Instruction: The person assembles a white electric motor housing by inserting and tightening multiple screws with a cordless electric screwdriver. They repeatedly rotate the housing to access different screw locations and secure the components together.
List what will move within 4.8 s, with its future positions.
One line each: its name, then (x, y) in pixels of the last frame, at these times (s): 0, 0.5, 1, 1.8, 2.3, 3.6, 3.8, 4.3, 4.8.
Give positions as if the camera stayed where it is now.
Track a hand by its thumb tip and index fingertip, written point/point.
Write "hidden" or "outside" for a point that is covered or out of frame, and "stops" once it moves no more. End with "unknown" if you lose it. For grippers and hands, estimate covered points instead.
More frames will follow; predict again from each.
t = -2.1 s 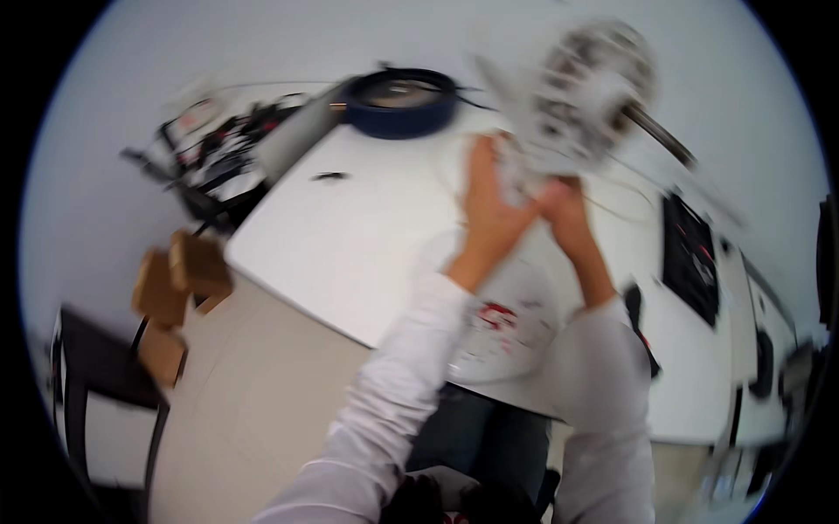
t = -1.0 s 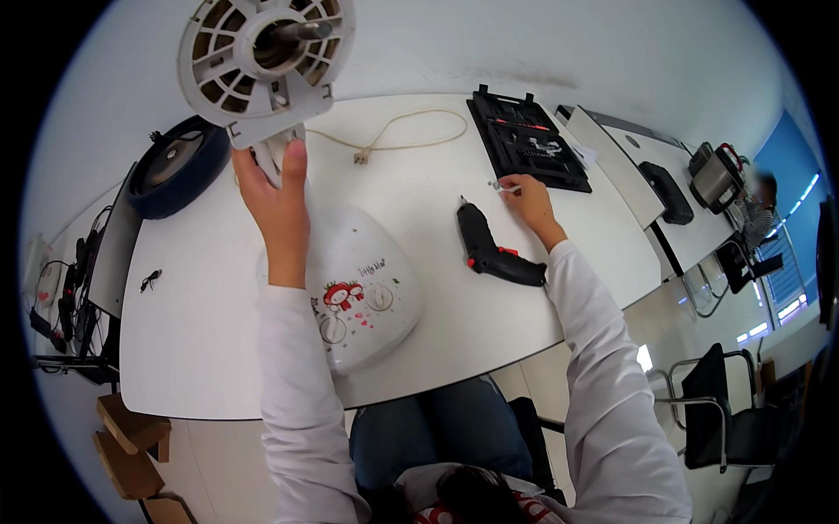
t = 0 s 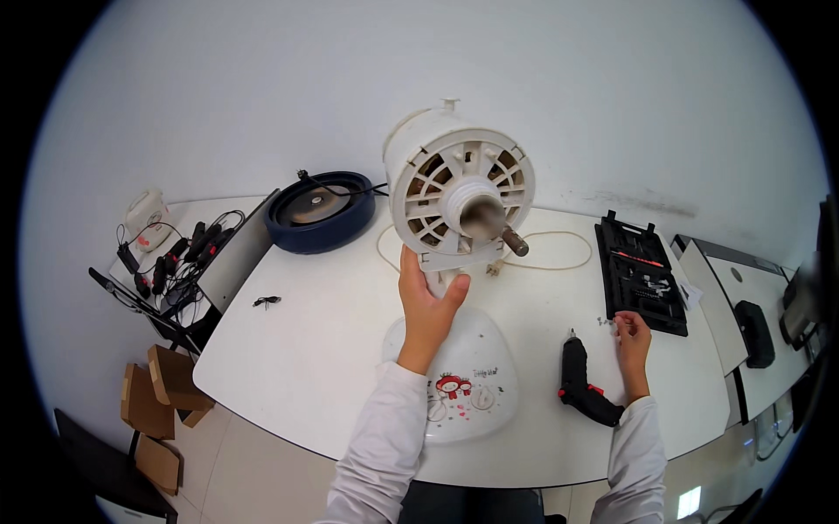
white fan motor housing: (459, 183) (455, 183) (460, 186) (462, 187) (421, 181) (364, 148) (367, 157) (347, 150) (336, 147)
small metal screw: hidden hidden (644, 311) (546, 211) (471, 282) (425, 268) stops
left hand: (469, 275)/(432, 234) (469, 282)/(406, 228) (467, 254)/(408, 142) (443, 233)/(393, 131) (394, 217)/(332, 153) (363, 230)/(319, 222) (362, 232)/(316, 215) (341, 236)/(275, 182) (332, 244)/(264, 193)
right hand: (618, 318)/(618, 316) (626, 315)/(623, 308) (650, 302)/(649, 300) (543, 217)/(544, 202) (483, 291)/(474, 272) (437, 280)/(433, 268) stops

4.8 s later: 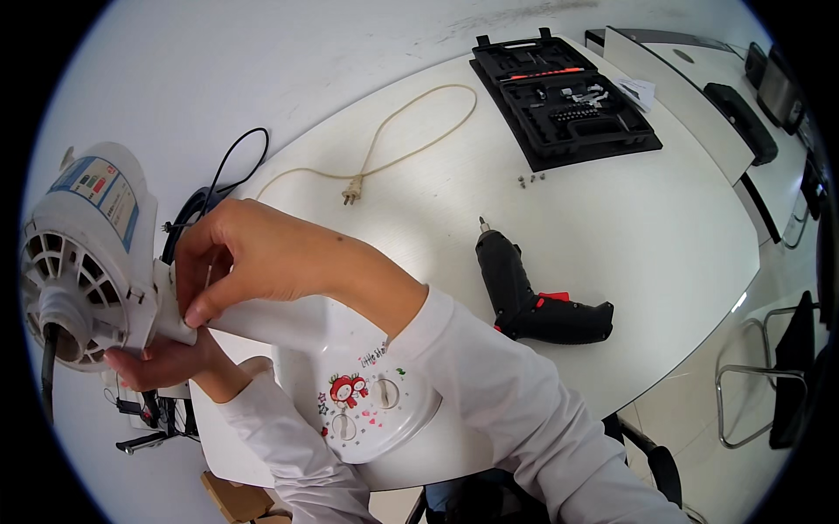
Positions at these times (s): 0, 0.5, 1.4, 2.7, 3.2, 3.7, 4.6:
white fan motor housing: (89, 253) (91, 252) (82, 258) (152, 207) (161, 181) (157, 216) (157, 222)
small metal screw: (185, 322) (199, 316) (188, 336) (227, 290) (225, 286) (228, 321) (233, 320)
left hand: (143, 338)/(93, 333) (115, 356)/(98, 305) (152, 316)/(87, 361) (179, 335)/(183, 260) (227, 302)/(199, 245) (220, 338)/(217, 254) (227, 343)/(212, 256)
right hand: (203, 326)/(202, 312) (210, 319)/(203, 303) (203, 321)/(200, 314) (232, 291)/(228, 277) (231, 281)/(238, 265) (239, 324)/(229, 303) (244, 318)/(237, 304)

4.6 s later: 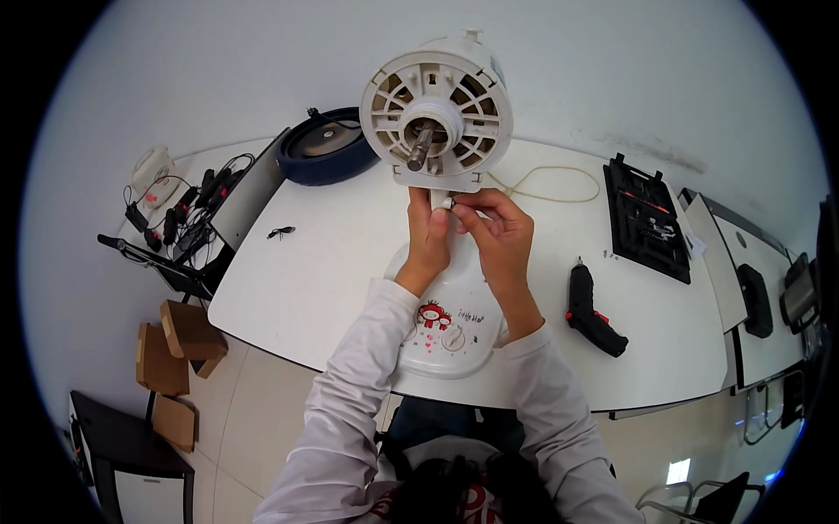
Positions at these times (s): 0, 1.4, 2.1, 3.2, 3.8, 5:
white fan motor housing: (437, 111) (422, 106) (416, 110) (392, 105) stops
black and red cordless screwdriver: (585, 314) (585, 314) (589, 309) (536, 252) stops
small metal screw: (452, 203) (449, 199) (431, 217) stops
left hand: (440, 211)/(431, 160) (451, 199)/(434, 171) (445, 205)/(434, 176) (431, 217)/(416, 184) (423, 216)/(426, 191) (432, 215)/(411, 181)
right hand: (458, 208)/(459, 197) (468, 224)/(466, 194) (597, 338)/(606, 313) (556, 311)/(536, 271) (554, 312)/(544, 281) (552, 315)/(543, 275)

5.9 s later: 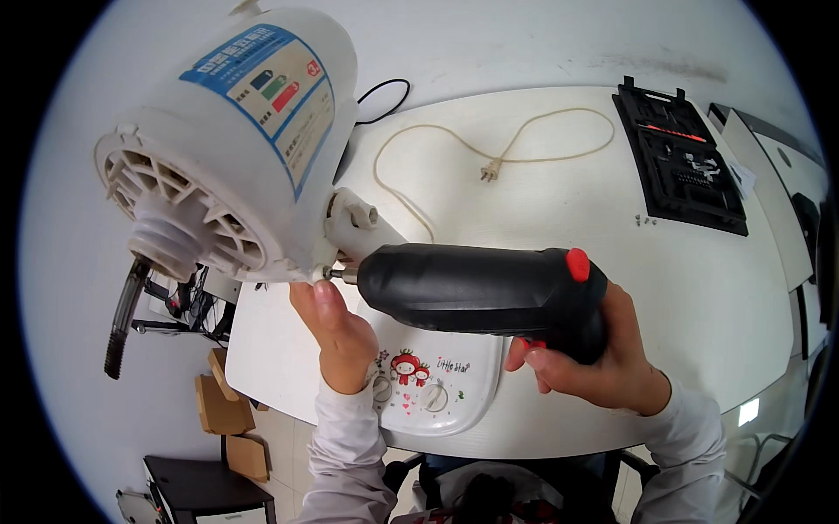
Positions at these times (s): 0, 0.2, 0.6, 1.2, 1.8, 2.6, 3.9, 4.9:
left hand: (314, 281)/(327, 231) (320, 287)/(305, 226) (321, 289)/(316, 231) (319, 290)/(321, 236) (321, 287)/(318, 238) (320, 287)/(317, 238) (324, 289)/(309, 236) (322, 289)/(309, 236)
right hand: (520, 366)/(516, 291) (519, 372)/(518, 287) (522, 371)/(525, 283) (523, 372)/(523, 289) (523, 371)/(520, 292) (522, 374)/(521, 285) (522, 384)/(527, 273) (522, 378)/(524, 275)

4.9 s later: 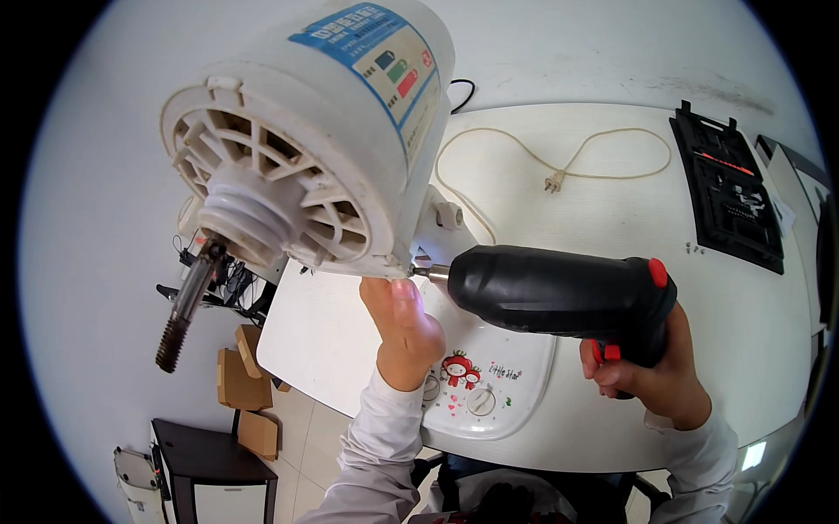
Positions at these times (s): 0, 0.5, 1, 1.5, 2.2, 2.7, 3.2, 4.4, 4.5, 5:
white fan motor housing: (312, 135) (312, 133) (312, 133) (312, 134) (330, 150) (327, 150) (327, 143) (370, 130) (373, 131) (388, 129)
black and red cordless screwdriver: (568, 295) (568, 295) (567, 295) (563, 304) (565, 338) (563, 332) (560, 328) (584, 312) (580, 309) (590, 310)
small metal screw: (412, 270) (413, 270) (412, 271) (413, 271) (423, 283) (425, 282) (422, 276) (426, 261) (427, 258) (434, 261)
left hand: (392, 278)/(380, 223) (392, 277)/(384, 226) (395, 278)/(389, 226) (400, 280)/(395, 227) (406, 288)/(425, 247) (405, 284)/(420, 247) (411, 287)/(425, 249) (424, 263)/(416, 212) (426, 261)/(415, 205) (434, 259)/(415, 203)
right hand: (583, 386)/(592, 286) (583, 385)/(595, 284) (581, 386)/(594, 276) (583, 377)/(606, 255) (594, 334)/(600, 279) (589, 342)/(599, 268) (585, 353)/(595, 267) (611, 360)/(584, 353) (619, 354)/(587, 347) (617, 362)/(603, 355)

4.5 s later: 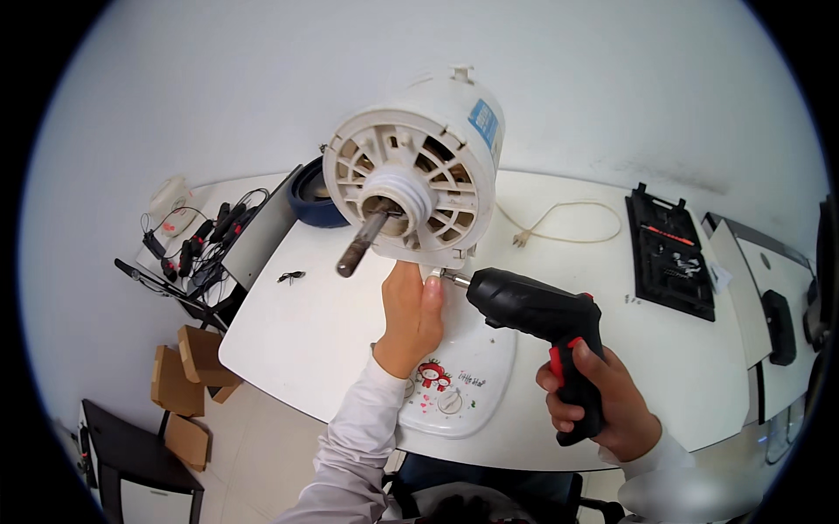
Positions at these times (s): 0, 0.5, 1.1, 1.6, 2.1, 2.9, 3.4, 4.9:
white fan motor housing: (413, 170) (427, 173) (429, 171) (432, 162) (430, 161) (416, 161) (412, 159) (451, 171)
black and red cordless screwdriver: (548, 317) (542, 330) (541, 336) (544, 354) (550, 351) (618, 382) (605, 375) (551, 411)
left hand: (435, 277)/(428, 234) (441, 277)/(432, 232) (439, 273)/(431, 226) (442, 270)/(434, 223) (442, 269)/(432, 224) (448, 260)/(436, 237) (441, 257)/(429, 225) (486, 280)/(365, 101)
right hand: (577, 343)/(550, 348) (576, 347)/(562, 353) (576, 343)/(564, 355) (590, 327)/(565, 350) (589, 327)/(565, 352) (611, 406)/(633, 362) (600, 400)/(610, 360) (643, 263)/(645, 253)

